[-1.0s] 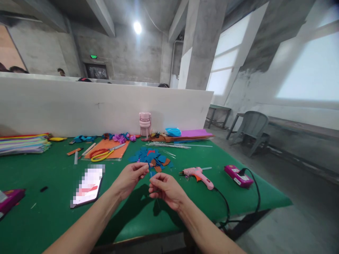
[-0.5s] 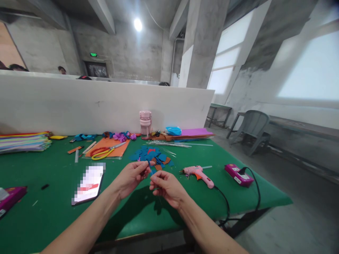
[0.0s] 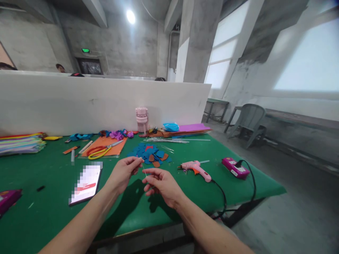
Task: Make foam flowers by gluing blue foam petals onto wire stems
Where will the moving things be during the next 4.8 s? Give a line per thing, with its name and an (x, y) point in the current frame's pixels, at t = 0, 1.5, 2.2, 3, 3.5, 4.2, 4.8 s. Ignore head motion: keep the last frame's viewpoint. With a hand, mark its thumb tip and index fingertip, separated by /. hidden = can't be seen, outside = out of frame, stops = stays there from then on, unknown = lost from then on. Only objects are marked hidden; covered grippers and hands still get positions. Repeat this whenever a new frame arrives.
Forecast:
thin wire stem: (146, 176) (152, 182) (151, 181) (155, 180) (156, 180) (155, 181) (153, 183)
left hand: (143, 158)/(143, 164) (146, 161)/(149, 165) (144, 160)/(148, 166) (142, 161)/(147, 164) (143, 165)/(140, 168) (141, 164)/(142, 168) (144, 173)/(146, 167)
right hand: (145, 178)/(143, 172) (148, 176)/(148, 179) (147, 176)/(148, 180) (152, 171)/(150, 174) (152, 170)/(151, 173) (151, 171)/(150, 174) (150, 172)/(148, 175)

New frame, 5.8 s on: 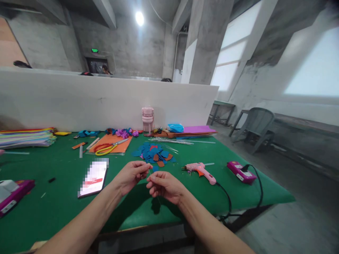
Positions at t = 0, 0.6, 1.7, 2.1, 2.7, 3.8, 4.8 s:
thin wire stem: (154, 183) (139, 176) (157, 176) (161, 174) (155, 179) (150, 184) (150, 185)
blue foam petal: (155, 169) (156, 170) (157, 179) (159, 180) (151, 186) (149, 190) (148, 190)
pink hot glue gun: (200, 170) (200, 170) (200, 170) (200, 170) (200, 169) (170, 176) (163, 178)
left hand: (151, 165)/(151, 169) (137, 154)/(135, 157) (160, 176)/(155, 178) (160, 174)/(156, 176) (152, 182)/(149, 182) (149, 184)/(147, 184) (148, 184)/(147, 185)
right hand: (151, 177)/(148, 181) (143, 197)/(138, 197) (157, 182)/(159, 176) (161, 178)/(164, 175) (205, 169)/(211, 176) (175, 180)/(173, 181) (168, 185)/(169, 187)

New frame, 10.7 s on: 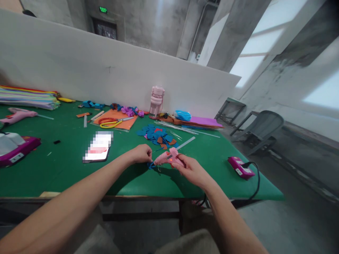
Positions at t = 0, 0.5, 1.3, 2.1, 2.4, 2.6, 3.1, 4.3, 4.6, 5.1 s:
thin wire stem: (153, 162) (152, 162) (152, 162) (152, 160) (156, 157) (155, 153) (158, 152) (166, 145) (170, 146) (172, 147)
blue foam petal: (151, 166) (151, 165) (150, 165) (151, 166) (154, 162) (155, 157) (158, 157) (175, 137) (178, 137) (179, 137)
pink hot glue gun: (169, 157) (169, 158) (168, 158) (181, 152) (199, 148) (207, 149) (203, 156) (207, 157) stops
left hand: (151, 162)/(150, 162) (151, 161)/(150, 162) (151, 161)/(150, 162) (152, 162)/(149, 162) (159, 157)/(151, 157) (160, 151)/(153, 153) (161, 151)/(155, 153) (171, 146)/(166, 150) (173, 148)/(168, 154) (176, 150)/(170, 154)
right hand: (174, 164)/(173, 164) (173, 165)/(173, 166) (173, 165)/(173, 165) (186, 155)/(180, 154) (202, 154)/(197, 150) (209, 152)/(208, 157) (201, 154)/(204, 156) (177, 137)/(175, 140) (180, 138)/(177, 140) (182, 137)/(179, 140)

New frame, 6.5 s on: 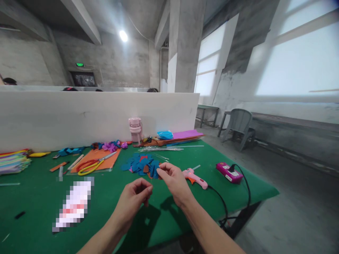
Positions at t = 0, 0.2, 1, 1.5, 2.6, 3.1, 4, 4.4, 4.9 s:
thin wire stem: (150, 183) (150, 183) (143, 183) (139, 179) (139, 183) (138, 184) (143, 182) (121, 174) (132, 187)
blue foam petal: (154, 169) (153, 168) (143, 172) (141, 172) (140, 174) (140, 173) (146, 178) (163, 174) (161, 172)
left hand: (154, 186)/(151, 191) (154, 186)/(152, 192) (149, 183)/(149, 189) (137, 175)/(138, 175) (140, 178)/(140, 182) (140, 177)/(139, 178) (147, 182)/(146, 183) (124, 168)/(124, 169) (132, 172)/(131, 172)
right hand: (156, 169)/(156, 172) (155, 168)/(154, 170) (143, 181)/(142, 180) (141, 184)/(140, 182) (139, 185)/(138, 187) (139, 186)/(138, 187) (150, 174)/(149, 178) (166, 176)/(161, 168) (134, 191)/(130, 197)

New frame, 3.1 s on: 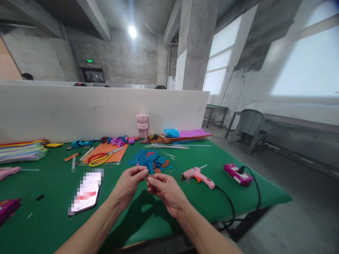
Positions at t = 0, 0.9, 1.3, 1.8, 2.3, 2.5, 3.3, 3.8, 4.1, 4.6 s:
thin wire stem: (148, 177) (152, 176) (131, 167) (142, 180) (144, 185) (144, 182) (144, 182) (144, 185) (145, 183) (150, 181)
blue foam petal: (150, 167) (156, 172) (171, 170) (170, 167) stops
left hand: (149, 171)/(148, 172) (156, 176)/(154, 177) (134, 161)/(134, 162) (142, 165)/(141, 166) (140, 165)/(137, 165) (140, 165)/(137, 166) (141, 165)/(141, 167) (141, 167)/(137, 170) (143, 168)/(140, 169) (141, 166)/(145, 164)
right hand: (149, 179)/(147, 180) (159, 169)/(158, 173) (173, 172)/(169, 164) (143, 184)/(139, 189) (143, 185)/(139, 193) (143, 184)/(139, 187) (144, 183)/(140, 187) (144, 188)/(141, 192) (144, 184)/(141, 185) (148, 179)/(145, 183)

